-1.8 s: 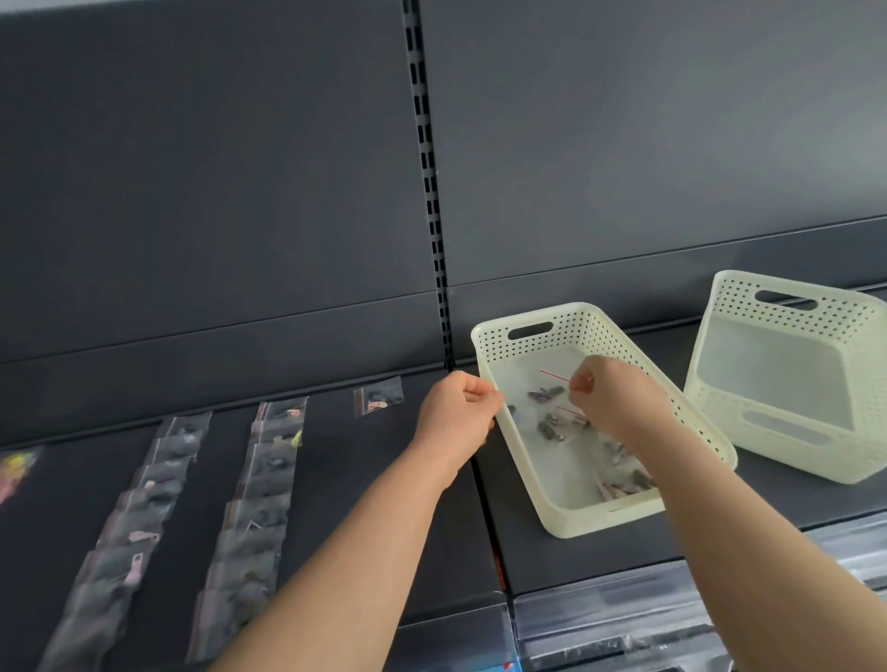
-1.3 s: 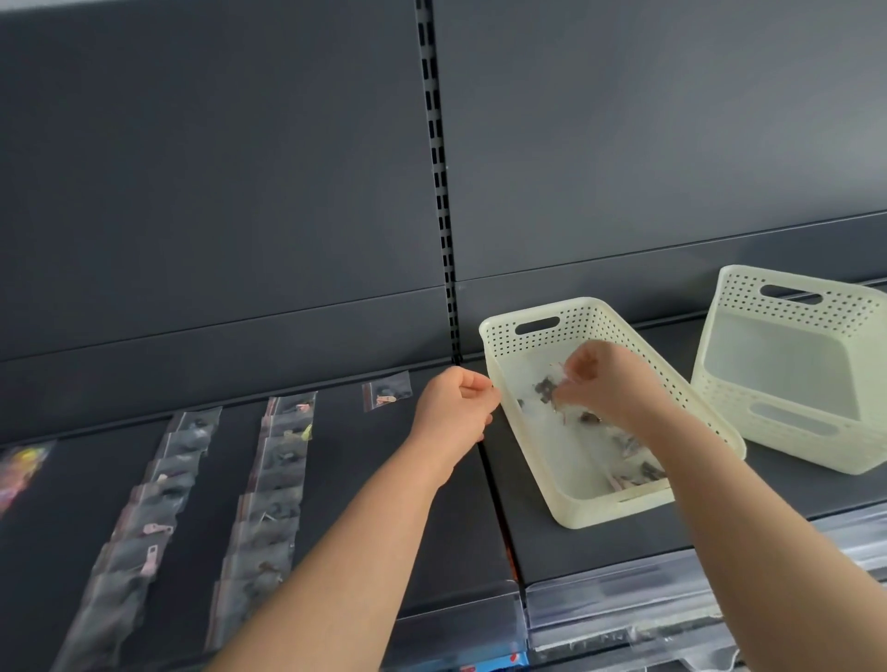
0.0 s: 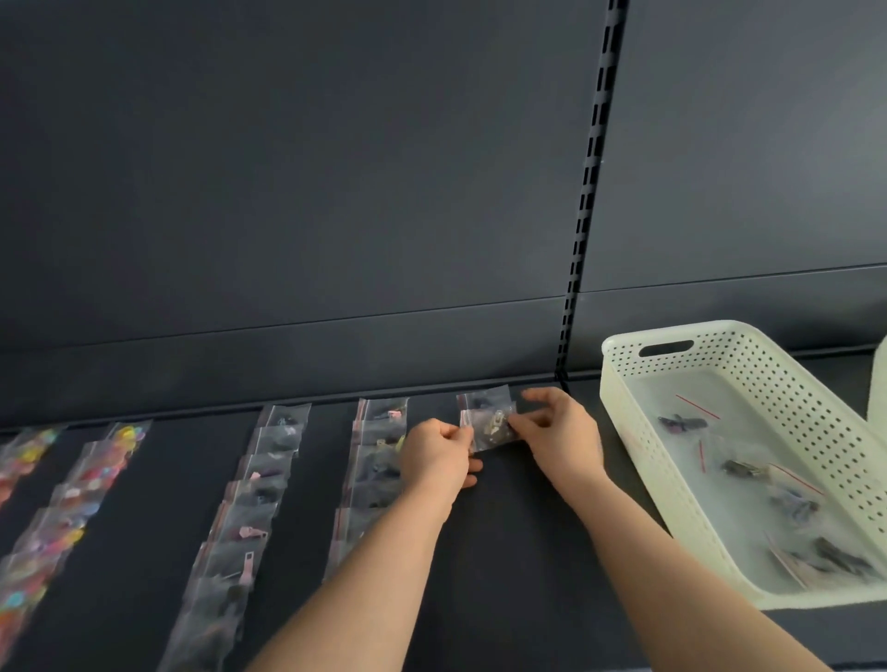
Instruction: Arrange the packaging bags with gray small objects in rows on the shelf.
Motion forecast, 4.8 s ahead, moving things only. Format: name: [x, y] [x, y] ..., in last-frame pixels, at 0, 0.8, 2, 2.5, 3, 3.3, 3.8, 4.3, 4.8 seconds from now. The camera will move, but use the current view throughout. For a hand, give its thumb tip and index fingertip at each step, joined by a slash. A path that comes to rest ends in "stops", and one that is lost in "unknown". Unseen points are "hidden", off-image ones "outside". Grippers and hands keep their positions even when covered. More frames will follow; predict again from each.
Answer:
small zip bag with dark gray parts: [685, 420] hidden [592, 474] [506, 460] [492, 452] stops
small zip bag with gray parts and pale blue piece: hidden hidden hidden hidden hidden hidden hidden [635, 437] [601, 378]
left hand: [460, 422]/[465, 435] [551, 401]/[542, 407] [575, 450]/[572, 434] [489, 457]/[485, 450] [462, 445]/[465, 455] [460, 447]/[457, 450] [601, 428]/[596, 424] [636, 425]/[643, 414] [596, 385]/[594, 390]
right hand: [510, 413]/[523, 395] [620, 375]/[607, 363] [590, 440]/[578, 429] [528, 466]/[525, 470] [516, 431]/[533, 409] [511, 436]/[532, 410] [693, 397]/[674, 392] [660, 434]/[653, 425] [639, 375]/[646, 359]

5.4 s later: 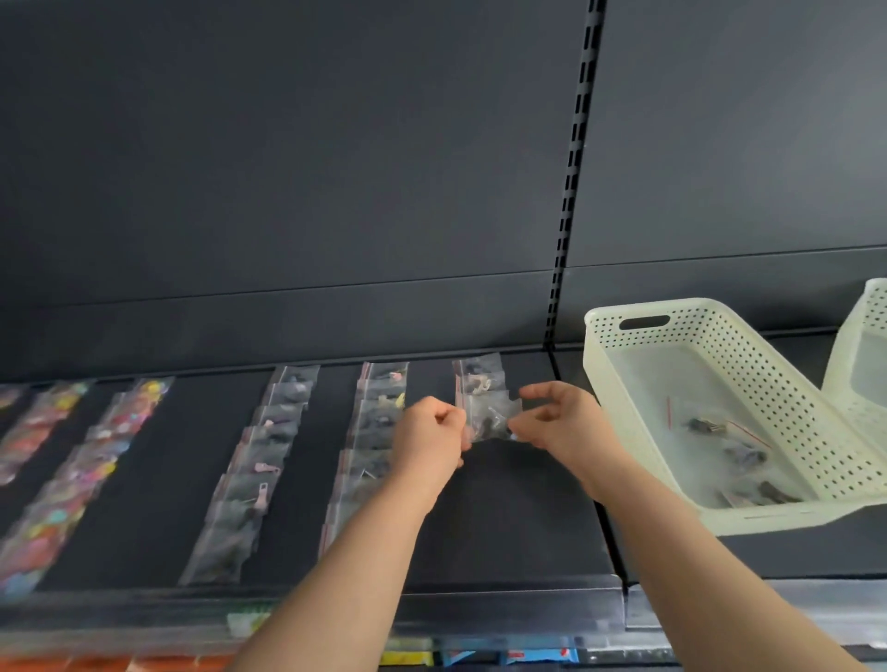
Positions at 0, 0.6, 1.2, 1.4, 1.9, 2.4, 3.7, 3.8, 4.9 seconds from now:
small zip bag with gray and bronze parts: [700, 423] [700, 423] [700, 423] [700, 423] [627, 413] [544, 402] [504, 458] hidden hidden
small zip bag with gray and lilac parts: [746, 450] [746, 450] [746, 450] [746, 450] [746, 450] [746, 450] [746, 450] [746, 450] [639, 402]
left hand: [449, 413]/[462, 421] [454, 422]/[451, 436] [589, 374]/[577, 383] [626, 384]/[612, 385] [628, 377]/[621, 373] [525, 387]/[536, 395] [503, 411]/[491, 427] [545, 397]/[533, 412] [642, 389]/[615, 359]
right hand: [511, 424]/[519, 396] [511, 418]/[527, 402] [659, 367]/[634, 361] [727, 398]/[692, 375] [701, 368]/[685, 366] [544, 394]/[546, 377] [550, 403]/[548, 390] [607, 380]/[597, 373] [640, 369]/[631, 324]

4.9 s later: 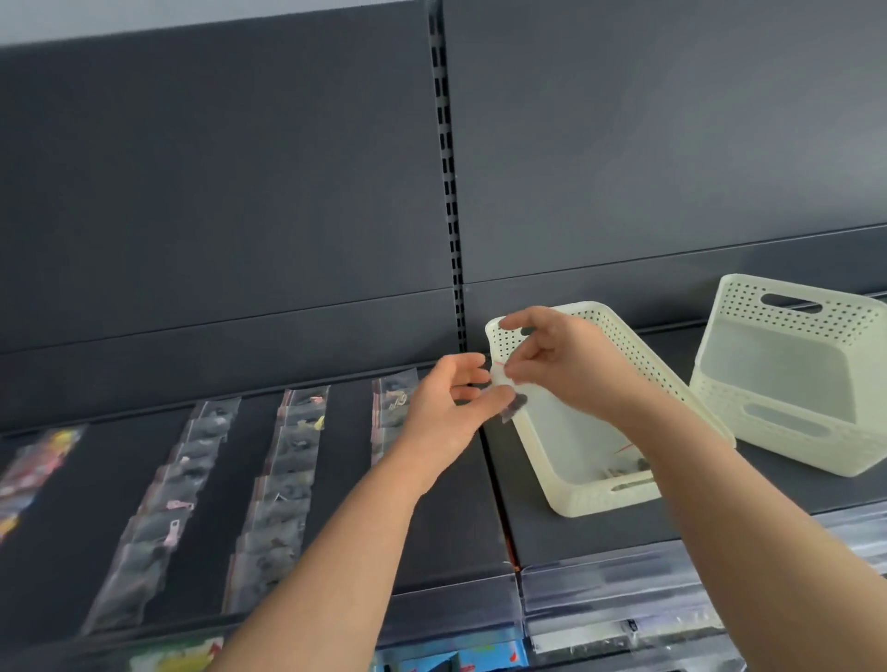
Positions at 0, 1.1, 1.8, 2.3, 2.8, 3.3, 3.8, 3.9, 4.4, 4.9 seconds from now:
small zip bag with gray and lilac parts: [509, 399] [399, 467] [402, 494] stops
small zip bag with gray and brown parts: [601, 469] [601, 469] [601, 469] [598, 446] [595, 421] [591, 393] [449, 440] [434, 453] [402, 502] [393, 532]
left hand: [511, 387]/[490, 363] [371, 472]/[374, 474] [388, 467]/[365, 456] [562, 425]/[536, 425] [563, 415]/[550, 416] [568, 401]/[535, 382] [445, 439]/[453, 440] [431, 455]/[441, 459] [391, 491]/[400, 504] [370, 522]/[364, 547]
right hand: [508, 369]/[498, 330] [415, 471]/[431, 427] [430, 459]/[432, 439] [630, 397]/[606, 392] [633, 444]/[601, 449] [602, 375]/[598, 381] [454, 463]/[460, 435] [444, 480]/[446, 456] [432, 487]/[431, 467] [424, 507]/[441, 474]

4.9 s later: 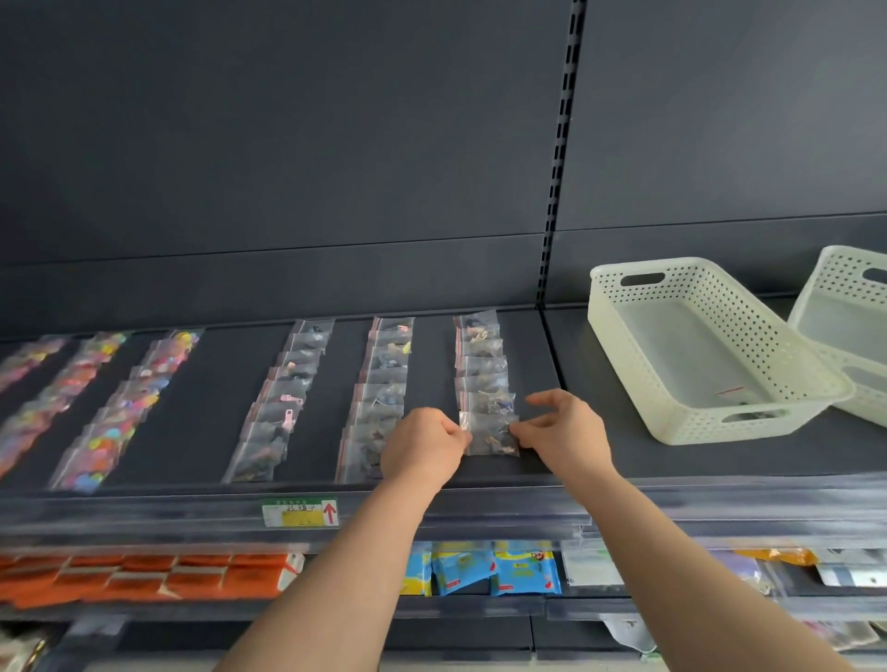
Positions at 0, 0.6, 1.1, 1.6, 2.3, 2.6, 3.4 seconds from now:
small zip bag with gray and brown parts: [489, 434] [502, 432] [512, 430] [512, 430] [512, 430] [512, 430] hidden
small zip bag with charcoal parts: [736, 398] [736, 398] [736, 398] [671, 392] [570, 384] [523, 375] [494, 438]
left hand: [462, 428]/[455, 449] [542, 378]/[530, 382] [660, 367]/[643, 362] [665, 365]/[646, 372] [562, 357]/[567, 359] [517, 378]/[518, 368] [471, 427]/[469, 434]
right hand: [512, 422]/[527, 398] [609, 350]/[599, 339] [737, 390]/[745, 366] [734, 399]/[726, 368] [578, 358]/[579, 302] [540, 388]/[542, 366] [512, 424]/[516, 415]

